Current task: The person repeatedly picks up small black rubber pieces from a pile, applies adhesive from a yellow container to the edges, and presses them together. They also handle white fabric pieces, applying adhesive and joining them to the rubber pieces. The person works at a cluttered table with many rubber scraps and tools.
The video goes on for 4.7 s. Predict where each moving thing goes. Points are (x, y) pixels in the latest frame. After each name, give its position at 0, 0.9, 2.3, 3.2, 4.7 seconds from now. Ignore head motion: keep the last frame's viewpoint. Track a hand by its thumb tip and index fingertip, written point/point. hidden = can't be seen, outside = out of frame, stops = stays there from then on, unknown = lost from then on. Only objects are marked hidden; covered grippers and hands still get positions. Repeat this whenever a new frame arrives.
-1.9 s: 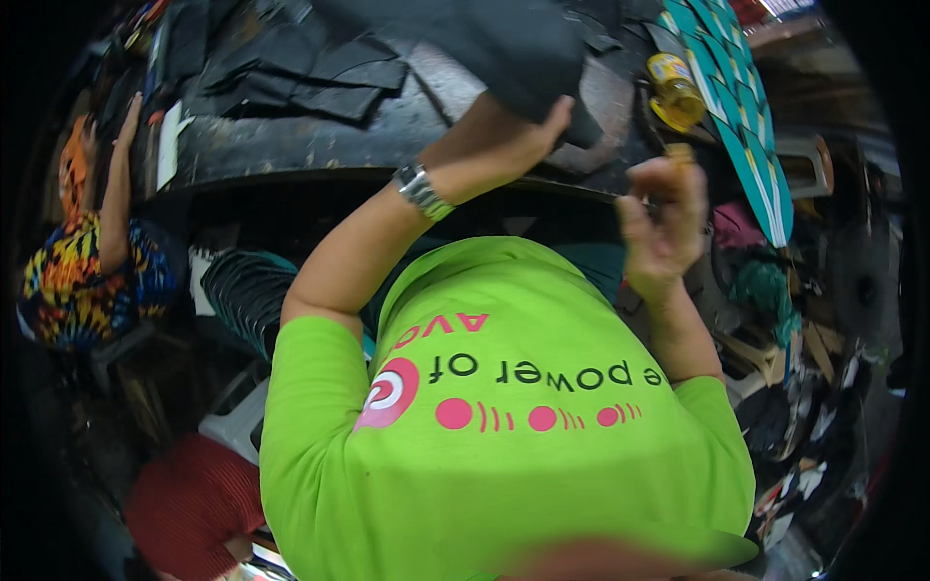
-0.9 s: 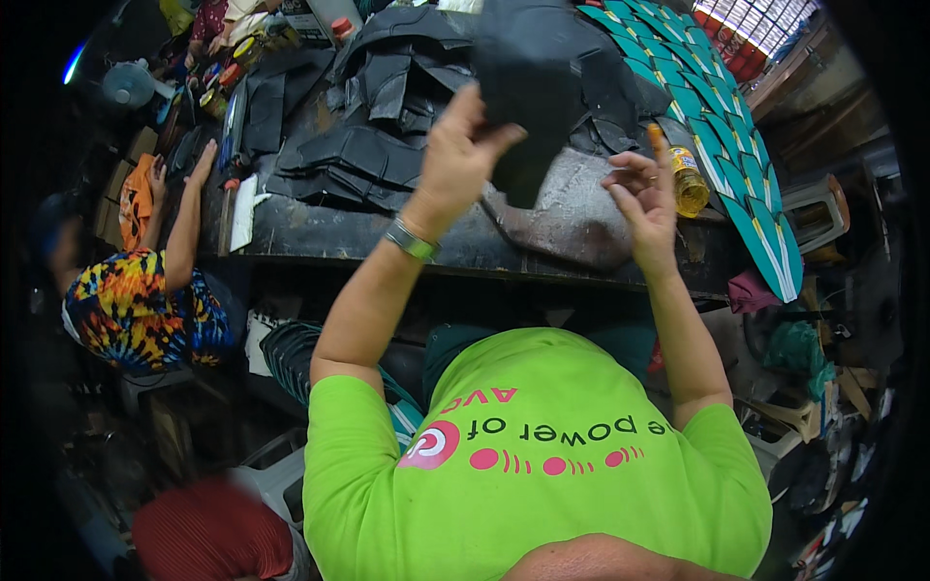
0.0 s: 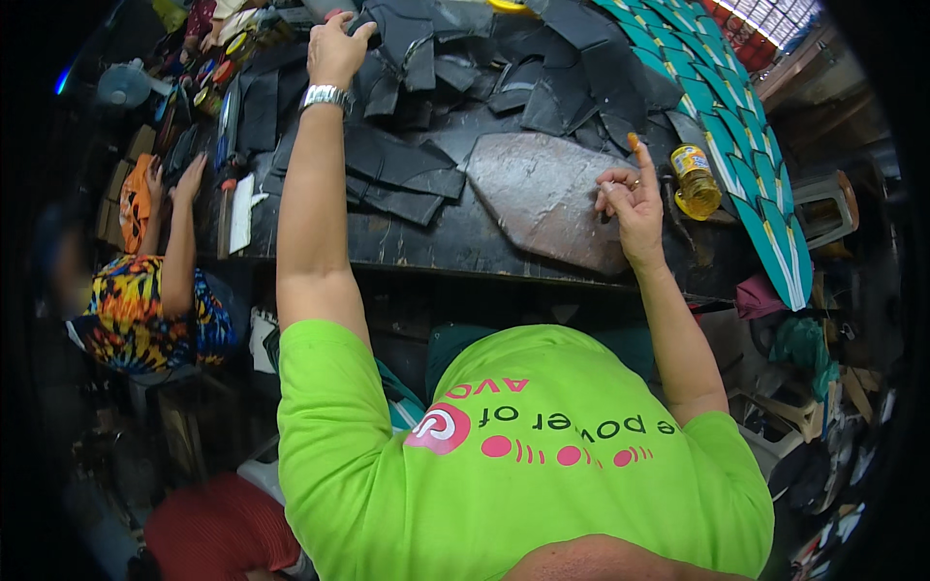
black stitched shoe upper piece: (375, 157) (426, 198) (520, 230) (534, 230) (549, 221)
left hand: (369, 26)/(349, 15) (402, 223)/(403, 218) (557, 257)/(575, 245) (561, 243)/(574, 225) (556, 219)/(585, 223)
right hand: (604, 185)/(631, 138) (564, 239)/(587, 163) (641, 276)/(621, 249) (632, 306)/(662, 237) (645, 268)/(618, 255)

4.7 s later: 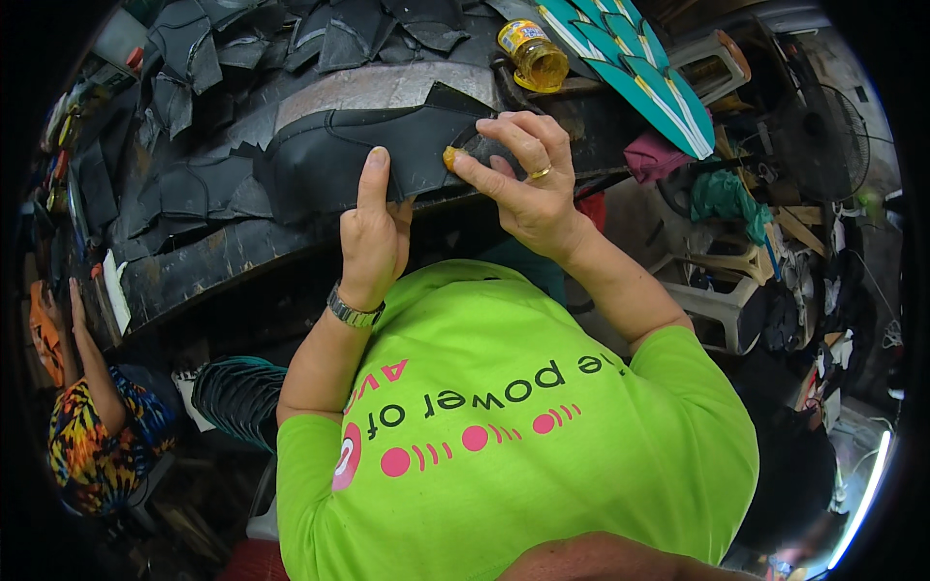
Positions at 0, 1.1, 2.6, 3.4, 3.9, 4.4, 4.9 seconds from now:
black stitched shoe upper piece: (363, 157) (419, 178) (376, 162) (363, 162) (371, 163) (378, 147) (368, 133)
left hand: (369, 150)/(408, 141) (309, 253)/(303, 215) (406, 172)/(409, 219) (400, 182)/(411, 204) (396, 176)/(423, 180) (371, 158)/(402, 151) (386, 139)/(405, 146)
right hand: (498, 163)/(453, 160) (509, 108)/(530, 8) (555, 132)/(542, 111) (472, 172)/(448, 143) (482, 195)/(456, 193) (532, 179)/(519, 171) (520, 174)/(498, 150)

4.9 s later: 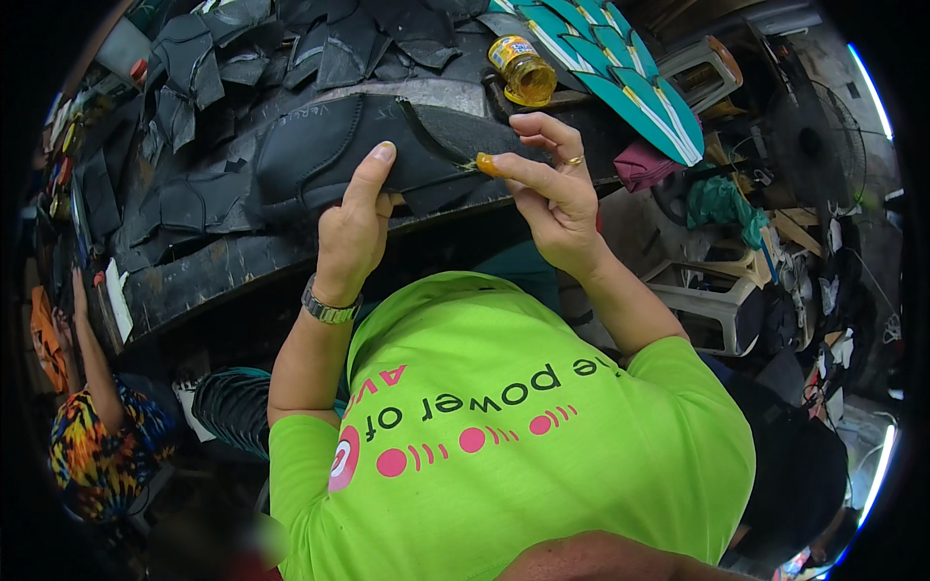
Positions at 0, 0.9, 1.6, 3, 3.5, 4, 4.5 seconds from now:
black stitched shoe upper piece: (363, 150) (338, 152) (345, 167) (324, 180) (176, 151) (152, 62) (163, 71)
left hand: (381, 155)/(399, 161) (382, 169)/(406, 178) (383, 166)/(406, 164) (386, 186)/(392, 172) (206, 172)/(192, 155) (148, 72)/(143, 68) (152, 75)/(155, 61)
right hand: (510, 186)/(487, 164) (529, 186)/(518, 152) (519, 178)/(504, 149) (462, 229)/(426, 212) (449, 129)/(458, 72) (439, 139)/(445, 84) (441, 142)/(446, 85)

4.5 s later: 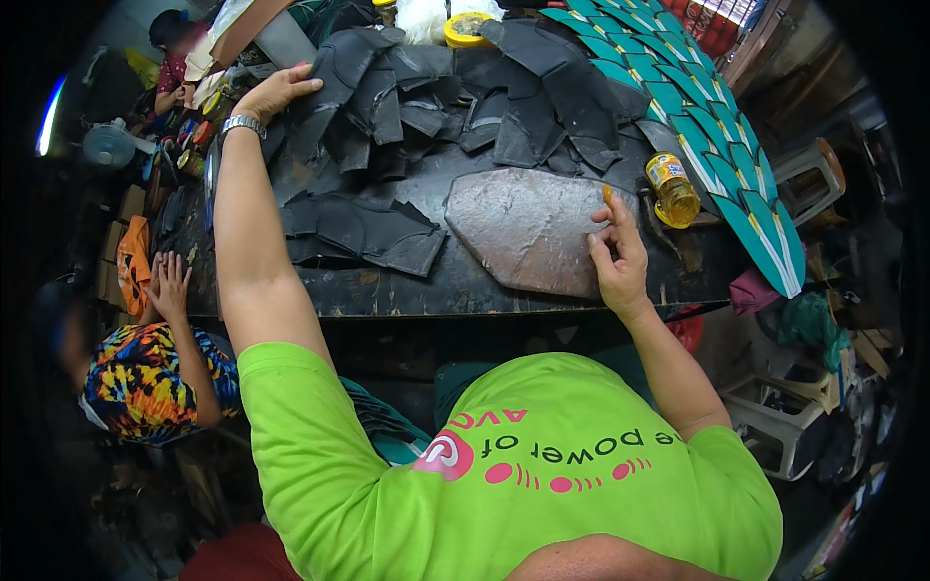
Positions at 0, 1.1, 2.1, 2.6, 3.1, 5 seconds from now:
black stitched shoe upper piece: (360, 229) (370, 225) (507, 264) (513, 276) (519, 270) (534, 259)
left hand: (321, 84)/(322, 70) (365, 236)/(359, 239) (543, 291)/(550, 272) (542, 293)/(556, 281) (534, 280)/(551, 273) (551, 262)/(568, 264)
right hand: (593, 241)/(609, 192) (614, 267)/(603, 244) (625, 301)/(607, 273) (606, 305)/(588, 276) (634, 300)/(631, 263) (627, 305)/(590, 300)

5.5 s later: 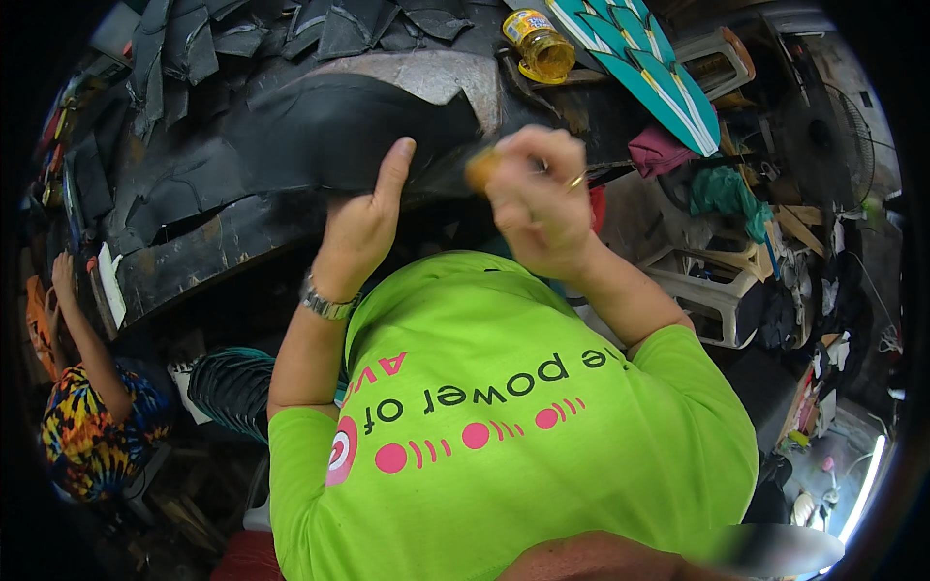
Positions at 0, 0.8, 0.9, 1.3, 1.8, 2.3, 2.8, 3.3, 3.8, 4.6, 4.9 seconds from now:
black stitched shoe upper piece: (341, 138) (387, 145) (379, 146) (376, 184) (374, 183) (355, 181) (354, 178) (358, 178) (366, 178) (320, 180) (312, 175)
left hand: (404, 155)/(409, 144) (331, 223)/(327, 186) (442, 276)/(434, 243) (431, 196)/(414, 251) (421, 207)/(428, 229) (411, 193)/(437, 213) (405, 196)/(432, 204) (401, 188)/(445, 190) (401, 183)/(441, 182) (363, 186)/(376, 159) (337, 169)/(347, 148)
right hand: (493, 194)/(490, 159) (477, 140)/(511, 76) (481, 140)/(511, 81) (534, 116)/(534, 78) (563, 112)/(546, 88) (474, 181)/(442, 149) (474, 196)/(435, 180) (491, 215)/(463, 218) (506, 211)/(479, 227) (548, 105)/(551, 66) (547, 119)/(532, 91)

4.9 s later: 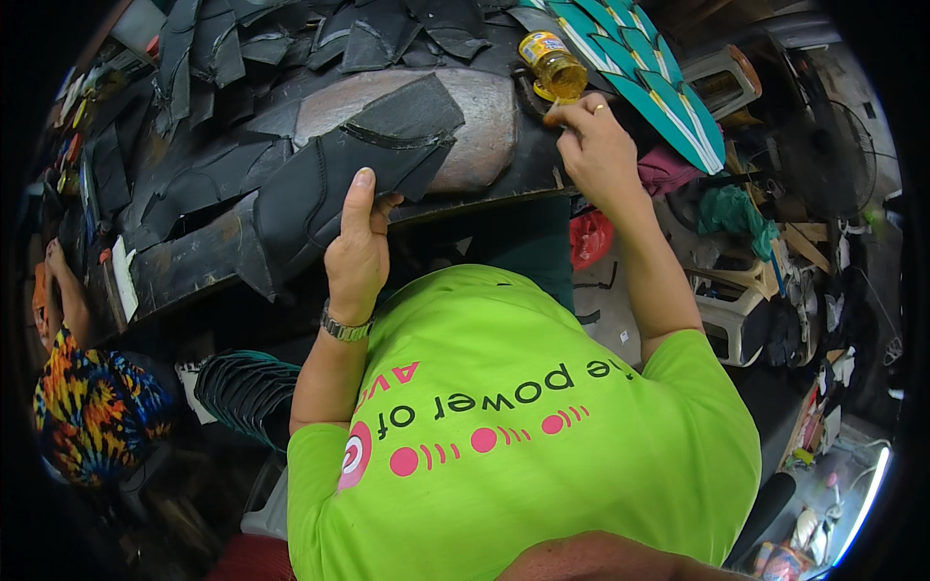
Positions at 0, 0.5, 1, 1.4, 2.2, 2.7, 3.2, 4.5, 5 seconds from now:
black stitched shoe upper piece: (334, 182) (344, 182) (341, 185) (250, 210) (182, 7) (209, 10) hidden hidden hidden
black stitched shoe upper piece: (203, 182) (203, 182) (203, 182) (203, 182) (203, 182) (203, 182) (197, 190) (264, 217) (308, 233)
left hand: (359, 177)/(369, 158) (367, 175)/(389, 153) (358, 175)/(374, 162) (337, 222)/(324, 212) outside/(176, 4) (226, 5)/(181, 30) (236, 177)/(213, 153) (317, 261)/(328, 276) (369, 252)/(379, 229)
right hand: (558, 137)/(545, 110) (461, 230)/(456, 138) (455, 249)/(417, 214) (477, 167)/(453, 128) (454, 126)/(452, 80) (453, 129)/(451, 83) (451, 131)/(453, 79) (551, 137)/(558, 114) (409, 218)/(394, 150)

